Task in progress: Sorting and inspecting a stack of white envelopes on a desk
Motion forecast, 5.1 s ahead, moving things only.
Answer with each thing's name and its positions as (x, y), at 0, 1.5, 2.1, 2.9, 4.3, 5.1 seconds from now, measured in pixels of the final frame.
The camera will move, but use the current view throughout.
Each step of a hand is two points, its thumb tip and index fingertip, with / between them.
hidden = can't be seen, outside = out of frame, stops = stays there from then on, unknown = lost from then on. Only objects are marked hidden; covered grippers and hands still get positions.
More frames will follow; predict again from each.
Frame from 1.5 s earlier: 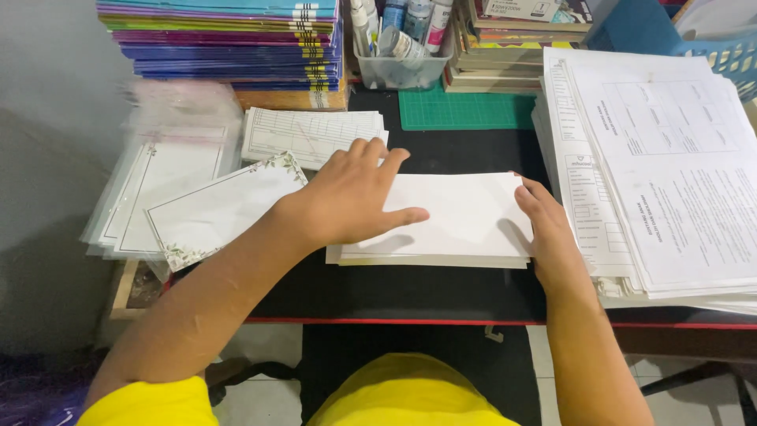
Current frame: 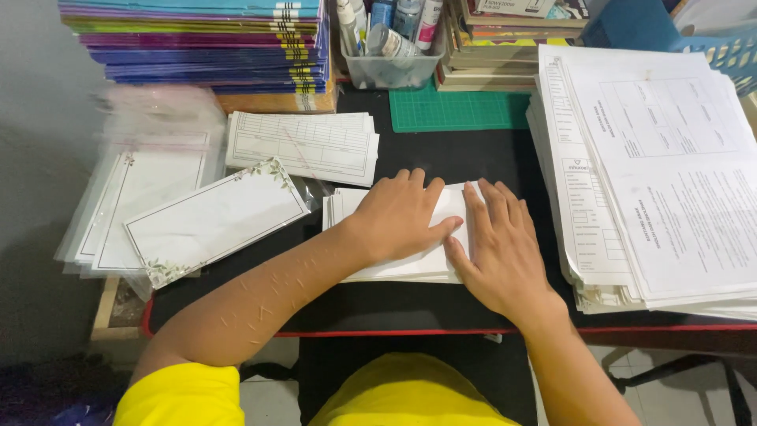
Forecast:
stack of white envelopes: (433, 230) (429, 222) (431, 221) (438, 230) (450, 295) (454, 299)
left hand: (455, 222)/(433, 188) (372, 211)/(364, 177) (348, 194)/(296, 141) (385, 250)/(338, 189) (389, 311)/(382, 298) (429, 300)/(463, 272)
right hand: (449, 240)/(469, 188) (468, 238)/(494, 173) (495, 238)/(530, 196) (489, 243)/(531, 201) (525, 294)/(520, 288) (503, 299)/(528, 285)

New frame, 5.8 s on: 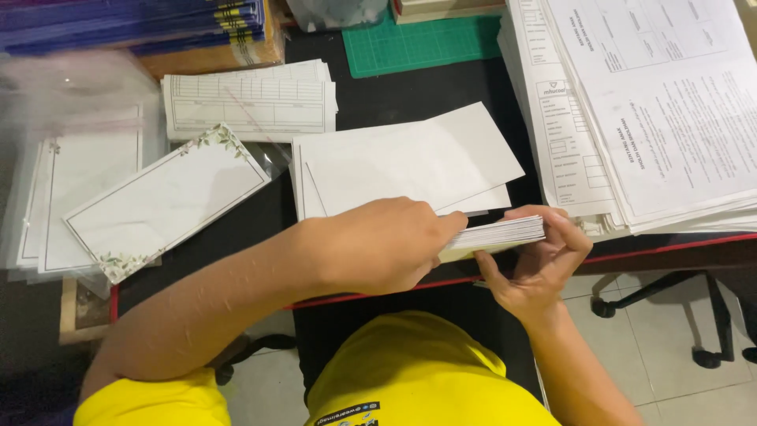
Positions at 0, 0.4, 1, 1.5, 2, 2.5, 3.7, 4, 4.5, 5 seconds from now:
stack of white envelopes: (435, 240) (408, 109) (375, 36) (409, 54) (402, 43) (399, 39) (392, 43) (394, 39) (405, 35) (407, 29)
left hand: (432, 258)/(440, 236) (381, 92)/(376, 55) outside (384, 27)/(378, 27) (381, 22)/(379, 30) (348, 23)/(364, 20) (387, 0)/(356, 32) (402, 22)/(370, 30) (359, 22)/outside outside/(384, 17)
right hand: (480, 247)/(556, 216) (463, 151)/(533, 53) (394, 33)/(382, 13) (413, 71)/(386, 32) (413, 71)/(384, 35) (418, 65)/(387, 86) (418, 67)/(402, 71) (411, 64)/(376, 30) (424, 63)/(388, 74) (426, 54)/(388, 63)

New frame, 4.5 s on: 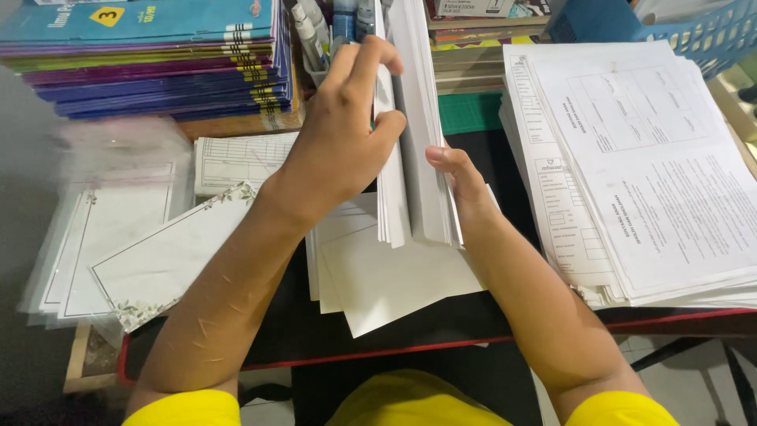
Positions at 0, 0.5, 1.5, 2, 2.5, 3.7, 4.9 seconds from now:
left hand: (375, 118)/(391, 80) (426, 102)/(397, 112) (412, 96)/(389, 71) (425, 94)/(395, 99) (428, 98)/(399, 100) (429, 86)/(397, 100) (424, 88)/(399, 99)
right hand: (430, 152)/(399, 154) (432, 143)/(399, 145) (429, 146)/(405, 121) (428, 141)/(406, 124) (428, 139)/(402, 113) (427, 141)/(402, 121) (429, 139)/(399, 128)

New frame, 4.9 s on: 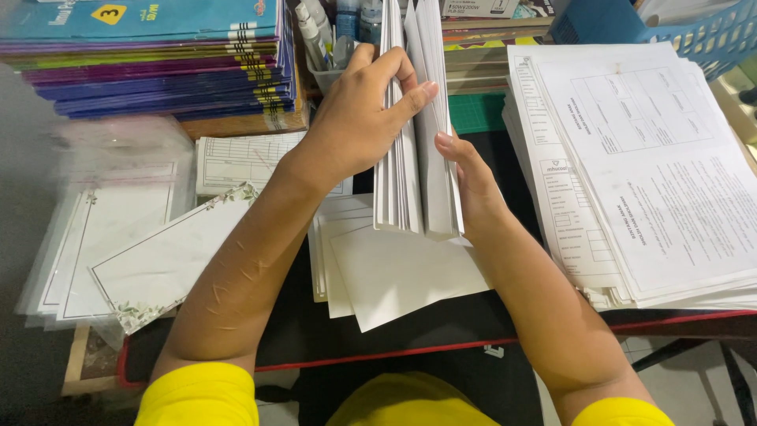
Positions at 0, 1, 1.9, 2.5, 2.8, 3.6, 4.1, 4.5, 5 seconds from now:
left hand: (431, 87)/(406, 98) (429, 88)/(406, 97) (432, 91)/(415, 92) (433, 91)/(418, 94) (426, 91)/(418, 89) (435, 88)/(411, 91) (409, 84)/(414, 82) (434, 88)/(412, 94) (406, 89)/(415, 77)

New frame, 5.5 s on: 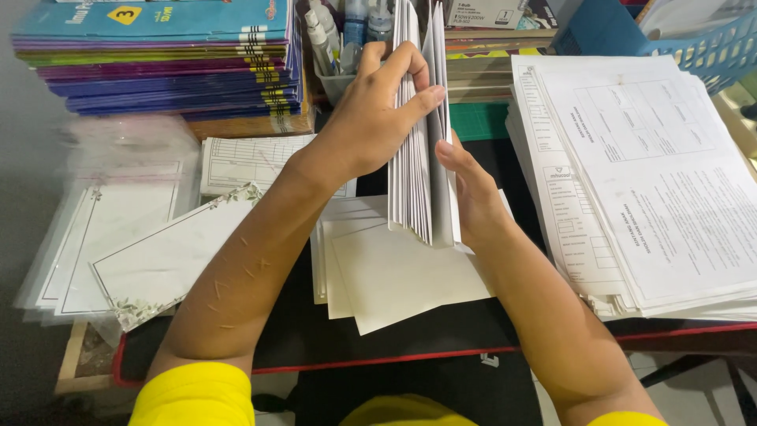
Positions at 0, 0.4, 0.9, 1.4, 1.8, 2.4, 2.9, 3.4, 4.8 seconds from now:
stack of white envelopes: (421, 125) (420, 126) (423, 125) (420, 126) (417, 120) (427, 126) (421, 144) stops
left hand: (437, 92)/(419, 93) (409, 90)/(415, 95) (439, 96)/(421, 96) (443, 99)/(418, 87) (424, 102)/(392, 24) (379, 125)/(411, 97) (379, 150)/(388, 132) (400, 154)/(404, 136) (418, 178)/(391, 128)
right hand: (436, 147)/(409, 127) (434, 148)/(410, 119) (436, 148)/(410, 125) (430, 157)/(410, 121) (441, 147)/(461, 105) (481, 123)/(559, 76) (462, 154)/(460, 122) (466, 125)/(495, 73) (451, 160)/(458, 164)

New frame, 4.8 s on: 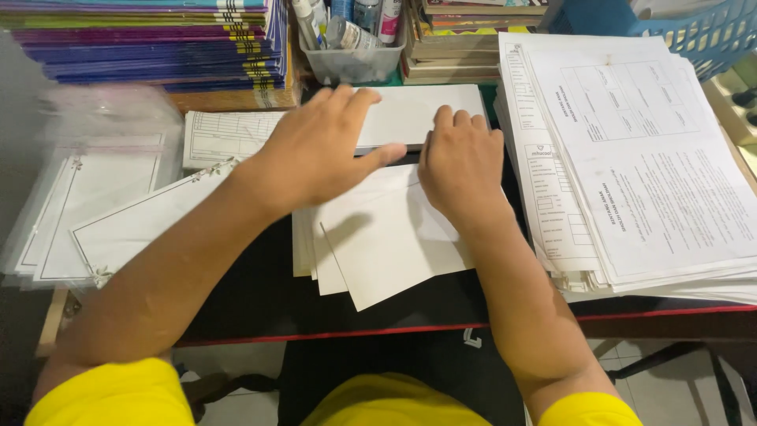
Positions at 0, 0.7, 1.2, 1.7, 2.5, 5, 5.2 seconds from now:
stack of white envelopes: (390, 232) (391, 220) (398, 220) (398, 226) (416, 277) (453, 63) (448, 66)
left hand: (400, 150)/(375, 99) (334, 246)/(294, 178) (327, 240)/(278, 189) (350, 267)/(285, 200) (371, 327)/(348, 284) outside outside
right hand: (436, 135)/(443, 139) (465, 240)/(490, 203) (463, 234)/(506, 195) (467, 251)/(509, 201) (470, 287)/(503, 259) (432, 113)/(454, 96) (437, 121)/(455, 86)

